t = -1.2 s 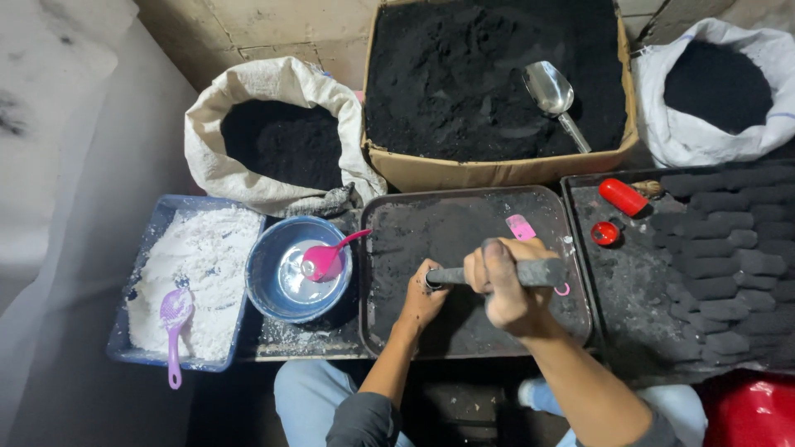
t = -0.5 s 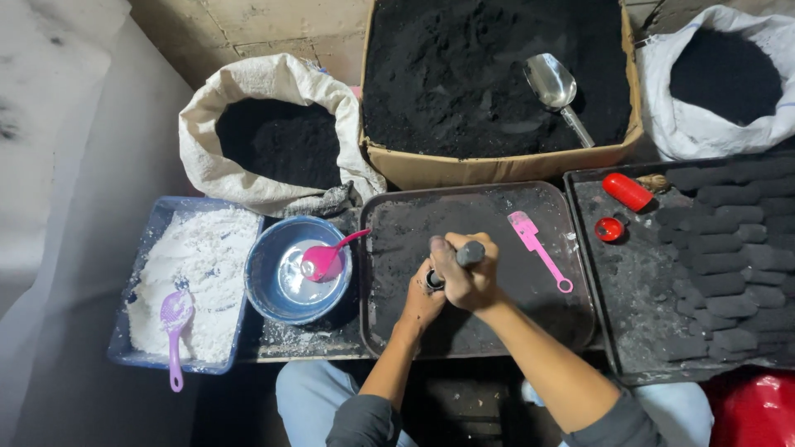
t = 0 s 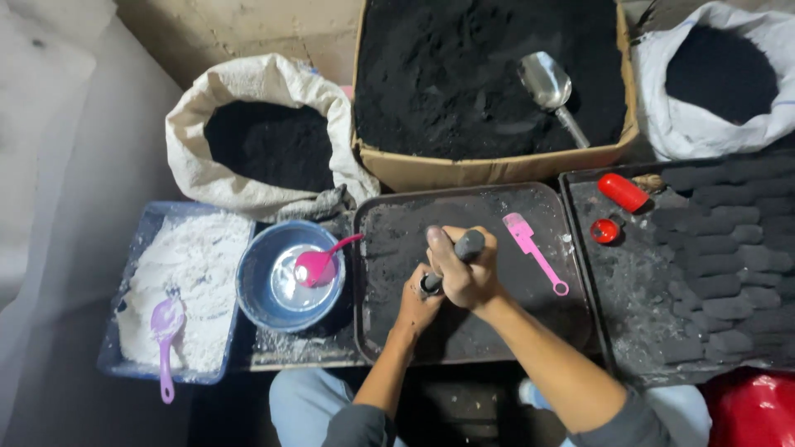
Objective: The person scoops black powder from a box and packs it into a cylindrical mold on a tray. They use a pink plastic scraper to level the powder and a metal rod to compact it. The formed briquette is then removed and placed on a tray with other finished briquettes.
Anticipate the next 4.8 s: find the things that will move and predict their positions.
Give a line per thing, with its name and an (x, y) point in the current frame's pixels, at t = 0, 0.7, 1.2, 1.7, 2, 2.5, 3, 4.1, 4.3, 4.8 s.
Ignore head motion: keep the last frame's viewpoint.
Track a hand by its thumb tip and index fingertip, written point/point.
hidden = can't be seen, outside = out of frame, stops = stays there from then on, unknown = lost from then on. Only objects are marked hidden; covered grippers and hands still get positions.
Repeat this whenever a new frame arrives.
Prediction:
dark metal rod: (452, 262) (441, 271) (452, 269) (417, 273) (431, 277) (447, 276) (437, 255) (423, 265) (423, 253) (432, 257)
left hand: (447, 287)/(436, 277) (452, 284)/(440, 272) (451, 283)/(440, 278) (413, 246)/(415, 264) (443, 266)/(434, 269) (449, 281)/(438, 277) (441, 273)/(428, 270) (421, 243)/(434, 264) (423, 238)/(430, 261) (431, 254)/(426, 256)
right hand: (430, 228)/(445, 275) (414, 249)/(432, 288) (424, 240)/(442, 288) (402, 248)/(429, 285) (405, 256)/(429, 289) (425, 249)/(444, 289) (408, 232)/(433, 269) (398, 238)/(427, 275) (399, 229)/(427, 265) (404, 235)/(433, 272)

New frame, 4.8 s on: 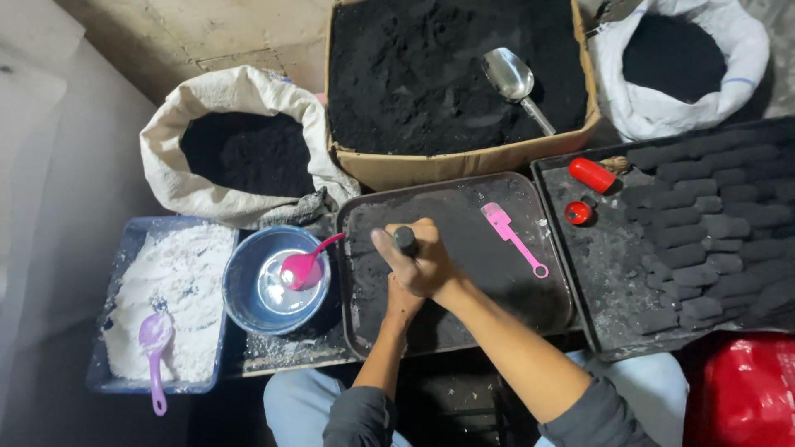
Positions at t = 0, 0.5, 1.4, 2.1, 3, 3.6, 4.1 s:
dark metal rod: (405, 248) (386, 249) (410, 251) (404, 244) (414, 253) (417, 259) (434, 249)
left hand: (413, 252)/(409, 254) (365, 254)/(378, 273) (428, 281)/(420, 280) (431, 272)/(422, 272) (431, 278)/(421, 273) (435, 277)/(424, 269) (431, 271)/(420, 276)
right hand: (377, 229)/(408, 263) (366, 229)/(399, 259) (381, 236)/(407, 270) (375, 219)/(399, 261) (388, 231)/(410, 272) (392, 238)/(416, 274) (413, 221)/(428, 262)

